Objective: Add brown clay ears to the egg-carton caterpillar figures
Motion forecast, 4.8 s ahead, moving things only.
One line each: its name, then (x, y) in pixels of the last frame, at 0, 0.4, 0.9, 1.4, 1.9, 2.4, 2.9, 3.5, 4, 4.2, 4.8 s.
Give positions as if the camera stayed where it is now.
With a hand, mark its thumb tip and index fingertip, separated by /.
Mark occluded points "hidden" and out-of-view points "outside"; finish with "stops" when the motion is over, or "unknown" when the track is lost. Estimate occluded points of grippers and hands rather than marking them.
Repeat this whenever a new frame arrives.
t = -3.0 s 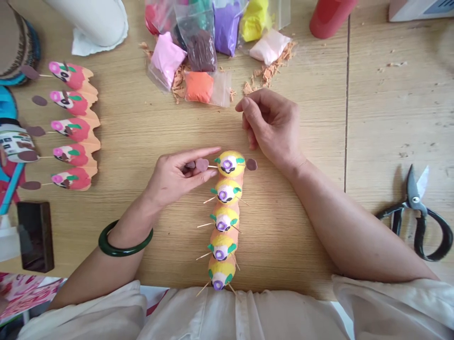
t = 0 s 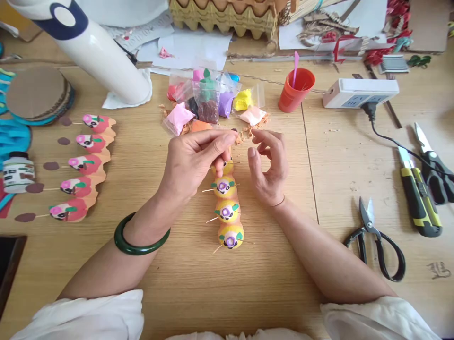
lump of brown clay: hidden hidden hidden hidden hidden hidden (229, 139) (216, 142) hidden hidden hidden
small brown clay ear: hidden hidden hidden (251, 147) (251, 141) (246, 149) (249, 144) (251, 139) (254, 137) (254, 138) (251, 141)
left hand: (237, 135)/(238, 139) (247, 152)/(256, 142) (245, 148)/(243, 155) (237, 139)/(238, 146) (236, 139)/(243, 135) (249, 142)/(243, 155) (230, 128)/(242, 125) (220, 109)/(228, 105) (219, 118)/(222, 114) (213, 113)/(215, 107) (241, 144)/(249, 144)
right hand: (251, 151)/(248, 134) (244, 156)/(235, 143) (243, 154)/(242, 146) (253, 146)/(252, 148) (253, 144)/(248, 139) (248, 153)/(239, 138) (264, 135)/(258, 157) (255, 141)/(249, 135) (256, 138)/(257, 132) (255, 138)/(254, 137) (256, 141)/(255, 136)

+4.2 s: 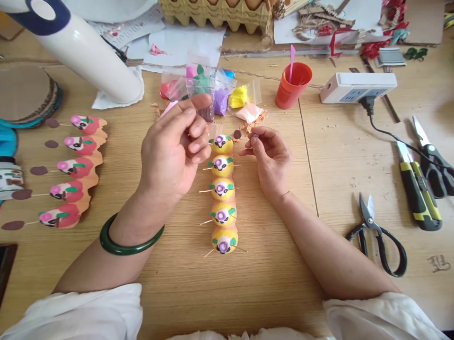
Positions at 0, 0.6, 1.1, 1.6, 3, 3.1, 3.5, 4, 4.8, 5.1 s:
left hand: (207, 109)/(210, 102) (238, 141)/(246, 141) (237, 139)/(245, 140) (224, 141)/(230, 137) (245, 138)/(241, 160) (245, 137)/(241, 158) (246, 143)/(247, 147) (247, 136)/(250, 140) (245, 138)/(253, 136) (248, 136)/(255, 130)
right hand: (253, 135)/(252, 134) (254, 138)/(252, 133) (254, 138)/(249, 129) (255, 138)/(252, 127) (250, 146)/(240, 138) (251, 146)/(241, 138) (254, 147)/(240, 139) (256, 145)/(247, 130) (253, 144)/(249, 133) (250, 145)/(242, 140)

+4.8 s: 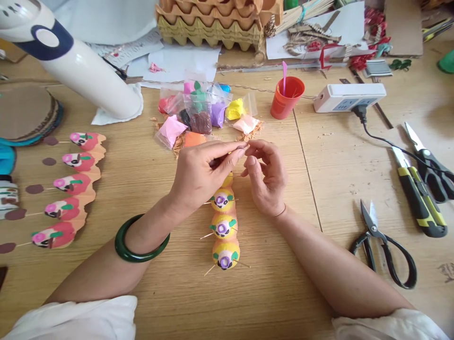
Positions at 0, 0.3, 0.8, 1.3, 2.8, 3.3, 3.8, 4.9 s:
lump of brown clay: (215, 163) (215, 162) (210, 159) (211, 160) (210, 160) (208, 159) (206, 157) (211, 159)
small brown clay ear: (245, 146) (244, 148) (241, 157) (246, 154) (245, 152) (245, 152) (242, 151) (245, 148)
left hand: (241, 151)/(250, 148) (244, 150)/(251, 143) (242, 151)/(243, 154) (248, 149)/(248, 154) (243, 146)/(239, 167) (243, 149)/(242, 158) (240, 147)/(238, 152) (245, 151)/(246, 149)
right hand: (249, 157)/(246, 146) (246, 158)/(239, 153) (238, 161)/(237, 167) (243, 157)/(239, 164) (241, 156)/(237, 158) (240, 156)/(237, 155) (239, 158)/(236, 154) (247, 149)/(238, 161)

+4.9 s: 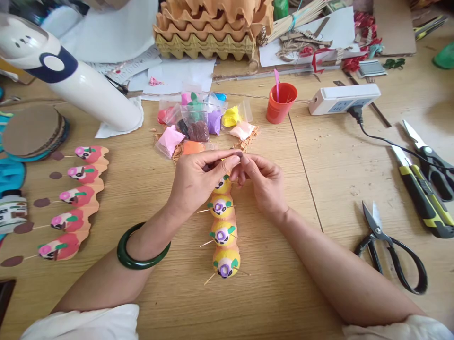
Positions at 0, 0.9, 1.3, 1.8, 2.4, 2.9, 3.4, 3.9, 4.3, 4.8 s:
left hand: (240, 158)/(241, 155) (237, 153)/(235, 175) (235, 153)/(235, 161) (237, 153)/(229, 178) (239, 157)/(239, 159) (233, 151)/(236, 163) (235, 154)/(233, 163) stops
right hand: (241, 156)/(234, 168) (239, 156)/(232, 161) (240, 154)/(237, 160) (243, 153)/(244, 159) (241, 153)/(244, 163) (240, 155)/(241, 165) (234, 159)/(231, 168) (231, 161)/(228, 164) (236, 157)/(233, 167) (233, 159)/(234, 167)

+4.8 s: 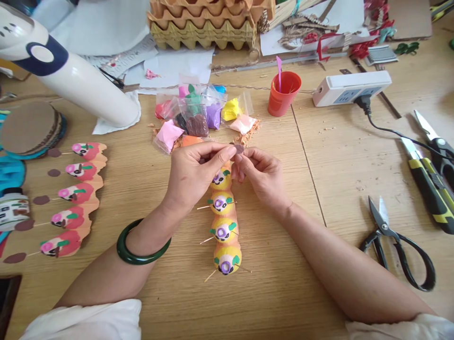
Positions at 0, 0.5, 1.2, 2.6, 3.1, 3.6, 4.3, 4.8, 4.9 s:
left hand: (236, 148)/(234, 156) (236, 145)/(236, 159) (229, 144)/(218, 169) (233, 149)/(235, 158) (237, 152)/(237, 161) (231, 145)/(233, 160) stops
right hand: (233, 153)/(234, 162) (238, 147)/(239, 160) (243, 144)/(248, 152) (237, 147)/(243, 160) (243, 143)/(243, 153) (238, 145)/(243, 152) (238, 144)/(244, 156) (235, 145)/(241, 153) (235, 145)/(239, 154)

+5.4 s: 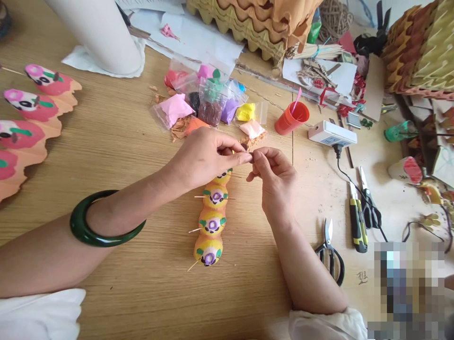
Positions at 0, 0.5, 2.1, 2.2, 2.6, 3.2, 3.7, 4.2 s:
small brown clay ear: (253, 157) (256, 158) (243, 175) (242, 174) (243, 176) (242, 174) stops
left hand: (250, 156)/(244, 162) (241, 161)/(242, 168) (238, 172)/(233, 172) (238, 171)/(234, 173) (238, 171)/(231, 172) (234, 170)/(231, 171) (230, 163)/(227, 168) (233, 101)/(236, 123)
right hand: (254, 150)/(253, 157) (256, 152)/(258, 163) (241, 174)/(244, 178) (241, 174)/(243, 178) (249, 172)/(240, 182) (239, 173)/(239, 180) (252, 171)/(240, 177) (269, 170)/(253, 173)

